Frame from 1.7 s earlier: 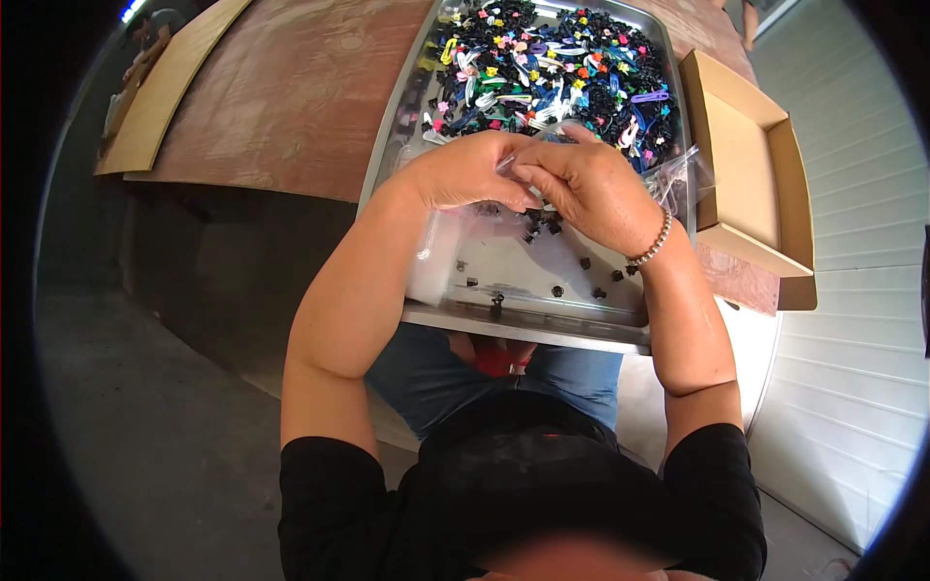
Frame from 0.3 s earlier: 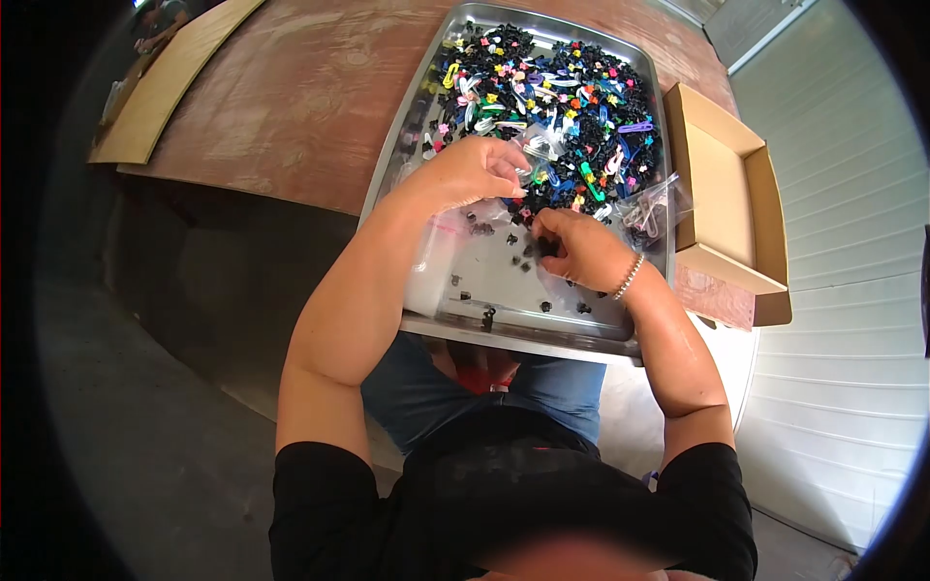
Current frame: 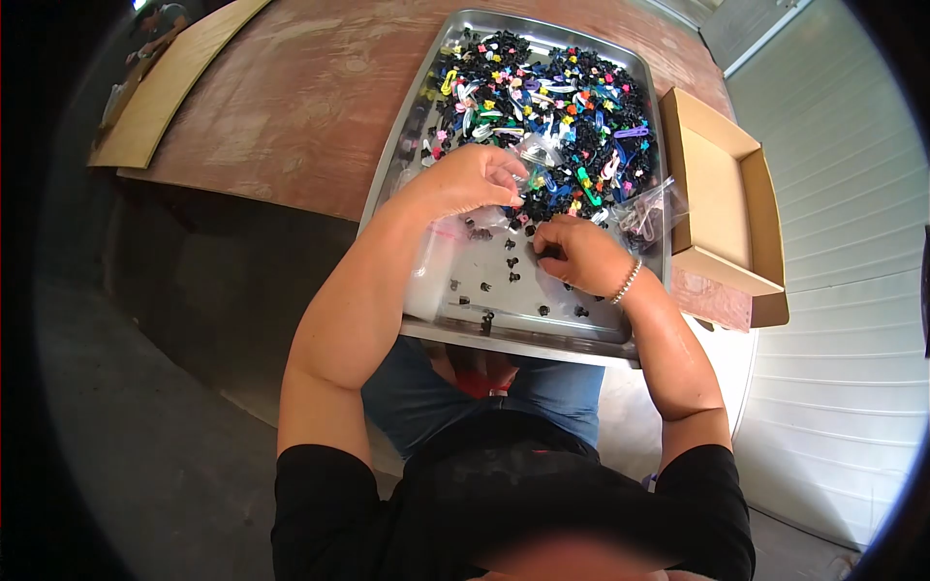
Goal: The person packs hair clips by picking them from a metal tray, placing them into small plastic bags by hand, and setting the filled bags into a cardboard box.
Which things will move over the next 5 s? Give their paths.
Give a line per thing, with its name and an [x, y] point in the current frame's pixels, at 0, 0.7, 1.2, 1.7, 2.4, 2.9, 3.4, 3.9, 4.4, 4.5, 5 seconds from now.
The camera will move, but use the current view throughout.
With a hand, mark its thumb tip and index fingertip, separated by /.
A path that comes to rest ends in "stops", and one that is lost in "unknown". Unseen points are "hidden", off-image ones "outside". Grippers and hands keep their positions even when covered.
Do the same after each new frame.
small clear plastic bag: [532, 157] [528, 160] [514, 134] [516, 134] [520, 142] [534, 165] [539, 178] [644, 211] [631, 210] [630, 211] [666, 172]
small clear plastic bag: [647, 215] [647, 215] [647, 215] [647, 215] [647, 215] [647, 215] [647, 215] [647, 215] [629, 216] [628, 216] [666, 176]
bunch of small black claw clips: [551, 251] [538, 152] hidden hidden hidden [542, 187] [546, 197] [637, 231] [629, 228] [628, 229] [670, 192]
white snap hair clip: hidden [541, 233] [547, 233] hidden hidden [564, 150] [534, 180] hidden hidden hidden [642, 174]
left hand: [518, 204]/[525, 182] [524, 207]/[539, 179] [521, 178]/[525, 157] [523, 177]/[524, 158] [523, 185]/[527, 166] [527, 207]/[534, 183] [532, 214]/[561, 183] [532, 200]/[541, 184] [530, 201]/[539, 185] stops
right hand: [545, 263]/[542, 249] [559, 155]/[553, 140] [556, 241]/[548, 230] [579, 218]/[573, 206] [598, 220]/[597, 214] [563, 165]/[567, 160] [556, 173]/[555, 171] [666, 204]/[676, 208] [656, 201]/[665, 195] [655, 202]/[666, 199] [704, 172]/[710, 172]

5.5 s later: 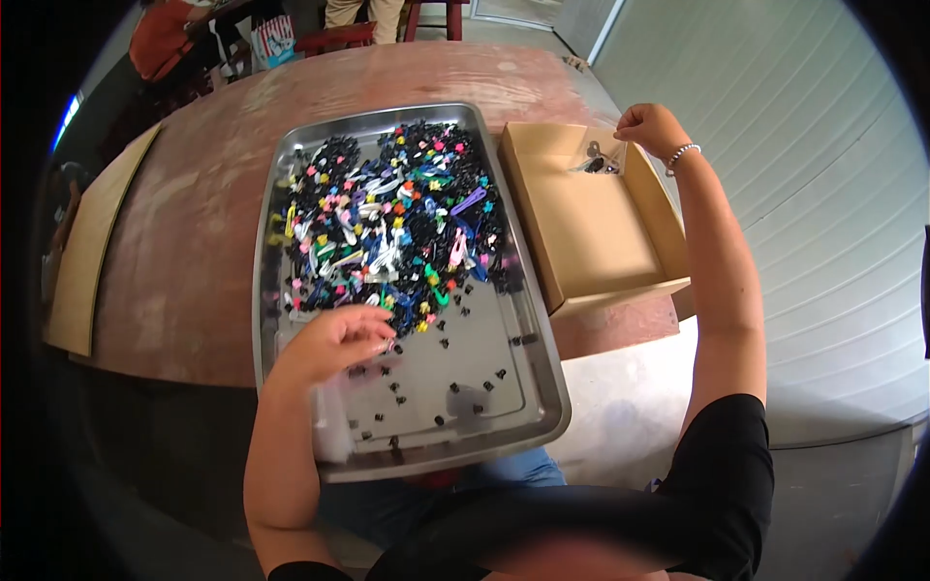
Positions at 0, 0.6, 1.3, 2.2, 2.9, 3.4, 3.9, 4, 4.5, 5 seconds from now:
small clear plastic bag: hidden hidden hidden [351, 319] [360, 321] [371, 328] [355, 330] [354, 336] [363, 319] [349, 285]
left hand: [378, 346]/[390, 317] [378, 341]/[388, 311] [332, 307]/[333, 296] [330, 304]/[352, 299] [364, 323]/[363, 325] [376, 325]/[373, 323] [368, 335]/[370, 283] [376, 347]/[374, 285] [370, 333]/[365, 298] [348, 314]/[334, 279]
right hand: [617, 135]/[623, 134] [638, 139]/[650, 127] [387, 393]/[360, 381] [372, 297]/[357, 301] [363, 294]/[350, 267] [387, 325]/[380, 320] [379, 355]/[364, 347] [382, 358]/[366, 352] [388, 341]/[389, 338] [443, 310]/[433, 294]

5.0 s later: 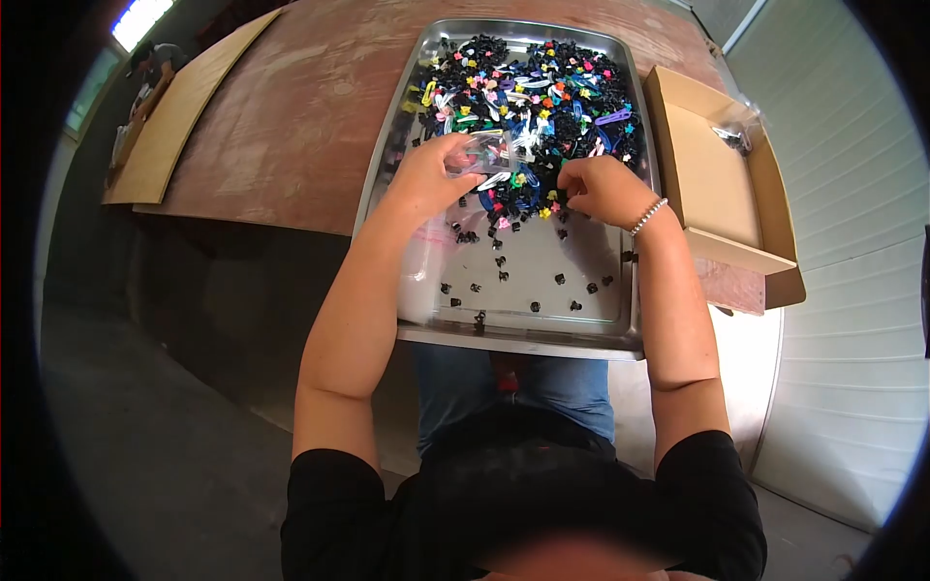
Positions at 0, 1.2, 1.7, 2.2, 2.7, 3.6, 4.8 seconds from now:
small clear plastic bag: [487, 153] [486, 167] [492, 169] [494, 171] [496, 175] [493, 144] [484, 144]
bunch of small black claw clips: hidden [540, 217] [535, 221] [532, 223] [548, 189] [486, 143] hidden
left hand: [478, 179]/[472, 144] [480, 186]/[475, 158] [481, 189]/[477, 160] [482, 191]/[479, 163] [480, 193]/[478, 160] [489, 178]/[487, 136] [484, 167]/[470, 133]
right hand: [572, 202]/[566, 186] [550, 230]/[540, 211] [548, 233]/[539, 217] [546, 233]/[535, 218] [546, 206]/[541, 186] [580, 166]/[581, 164] [563, 179]/[569, 161]

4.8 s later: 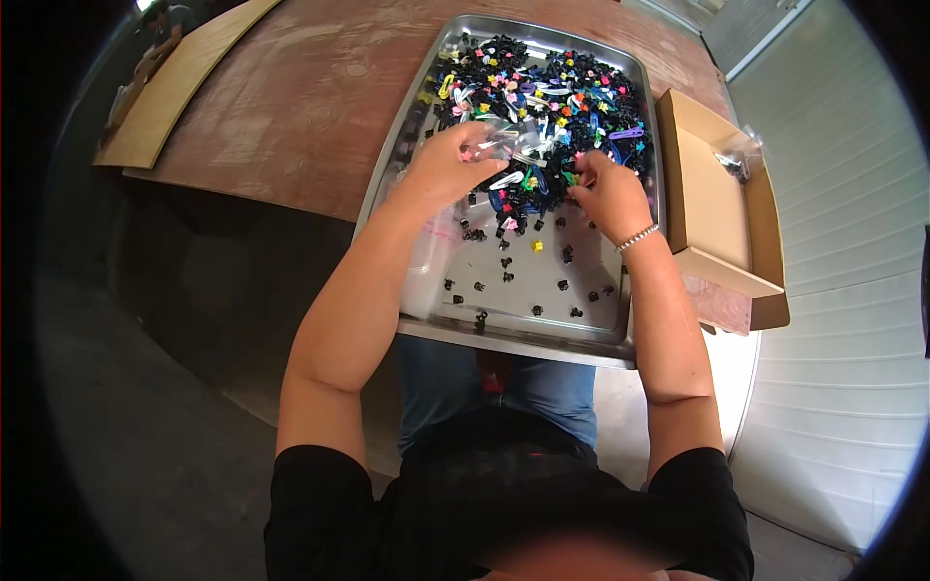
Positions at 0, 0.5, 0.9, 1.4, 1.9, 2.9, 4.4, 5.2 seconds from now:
small clear plastic bag: [504, 144] [506, 146] [506, 149] [505, 148] [504, 149] [508, 170] [754, 164] [745, 167]
green snap hair clips: [571, 179] [569, 181] [536, 180] [565, 185] [530, 182] [527, 168] [752, 180] [745, 180]
left hand: [503, 166]/[491, 131] [499, 170]/[489, 135] [496, 169]/[489, 138] [496, 169]/[490, 140] [496, 172]/[490, 144] [506, 187]/[514, 141] [532, 196]/[535, 140] [514, 181]/[517, 137]
right hand: [576, 188]/[583, 171] [582, 196]/[580, 177] [554, 180]/[546, 171] [581, 199]/[589, 192] [547, 194]/[563, 194] [549, 173]/[553, 174] [770, 159]/[767, 158] [743, 186]/[743, 193]

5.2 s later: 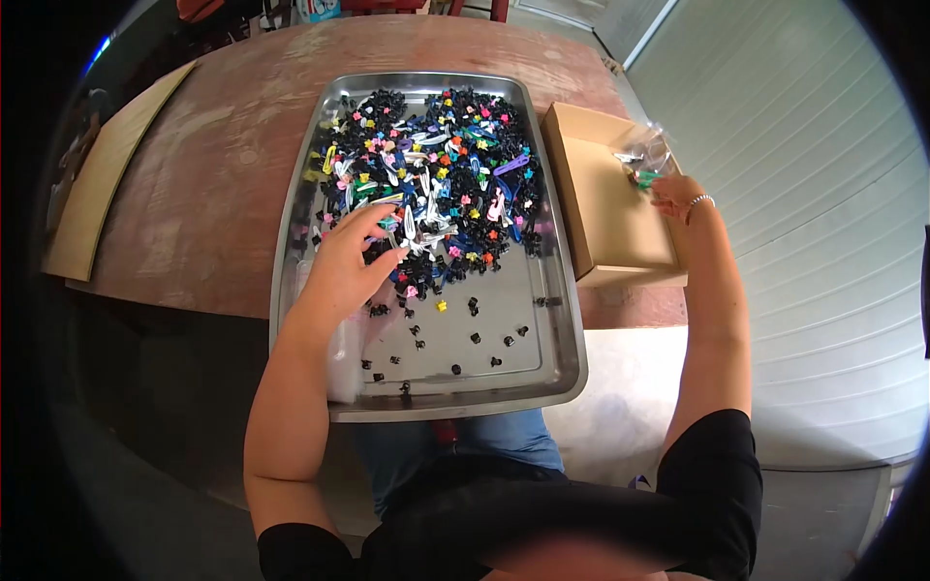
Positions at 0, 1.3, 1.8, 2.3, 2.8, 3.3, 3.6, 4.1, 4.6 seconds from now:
small clear plastic bag: hidden [326, 327] [334, 339] [377, 257] [397, 255] [401, 260] [385, 268] [381, 221] [389, 224]
left hand: [398, 253]/[392, 207] [342, 229]/[335, 233] [361, 264]/[341, 288] [391, 253]/[399, 257] [398, 271]/[410, 249] [396, 274]/[398, 260] [404, 292]/[406, 265] [393, 257]/[392, 234] [394, 259]/[396, 238]
right hand: [649, 179]/[651, 185] [375, 350]/[355, 341] [361, 339]/[354, 335] [406, 245]/[408, 243] [403, 250]/[403, 217] [406, 251]/[408, 244] [402, 278]/[403, 274] [436, 235]/[436, 222] [492, 359]/[475, 331]

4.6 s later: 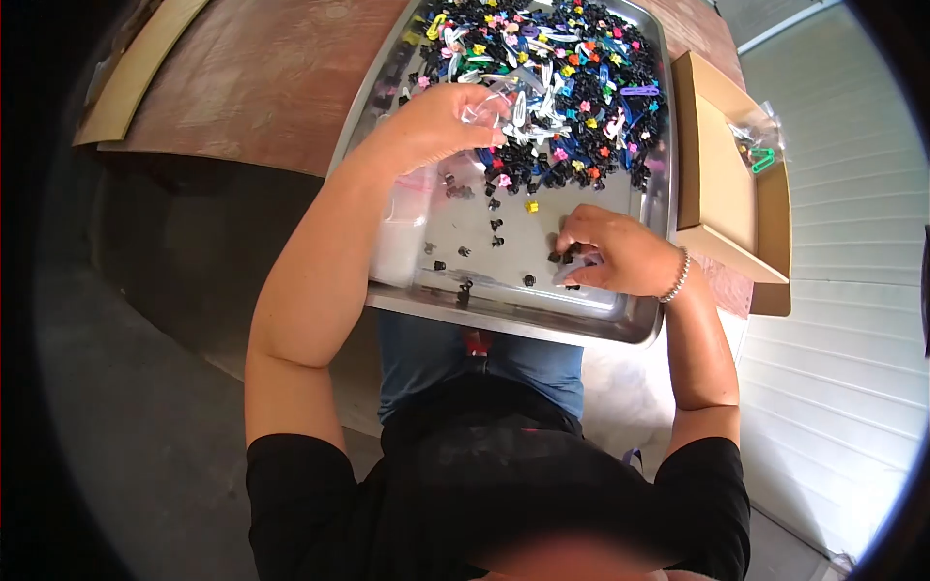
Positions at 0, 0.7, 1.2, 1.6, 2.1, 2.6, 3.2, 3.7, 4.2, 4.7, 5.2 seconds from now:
small clear plastic bag: [503, 102] [498, 107] [510, 126] [519, 106] [490, 76] [490, 75] [488, 78] [492, 81] [494, 83] [510, 119] [524, 129]
bunch of small black claw clips: [568, 256] [544, 268] [549, 119] [510, 119] hidden hidden hidden hidden hidden hidden hidden
blue snap hair clip: hidden hidden hidden hidden hidden hidden hidden [518, 181] [520, 150] [522, 109] [511, 140]
left hand: [500, 140]/[504, 118] [496, 143]/[504, 120] [513, 170]/[522, 146] [513, 160]/[525, 130] [501, 124]/[505, 102] [497, 118]/[501, 97] [500, 122]/[502, 104] [503, 126]/[507, 106] [507, 128]/[506, 105] [509, 162]/[524, 133] [527, 169]/[548, 141]
right hand: [574, 282]/[565, 245] [545, 282]/[536, 257] [550, 132]/[548, 110] [552, 102]/[552, 102] [579, 162]/[580, 149] [561, 160]/[551, 155] [531, 175]/[516, 150] [541, 176]/[536, 160] [521, 191]/[519, 177] [543, 115]/[542, 103] [552, 121]/[550, 111]

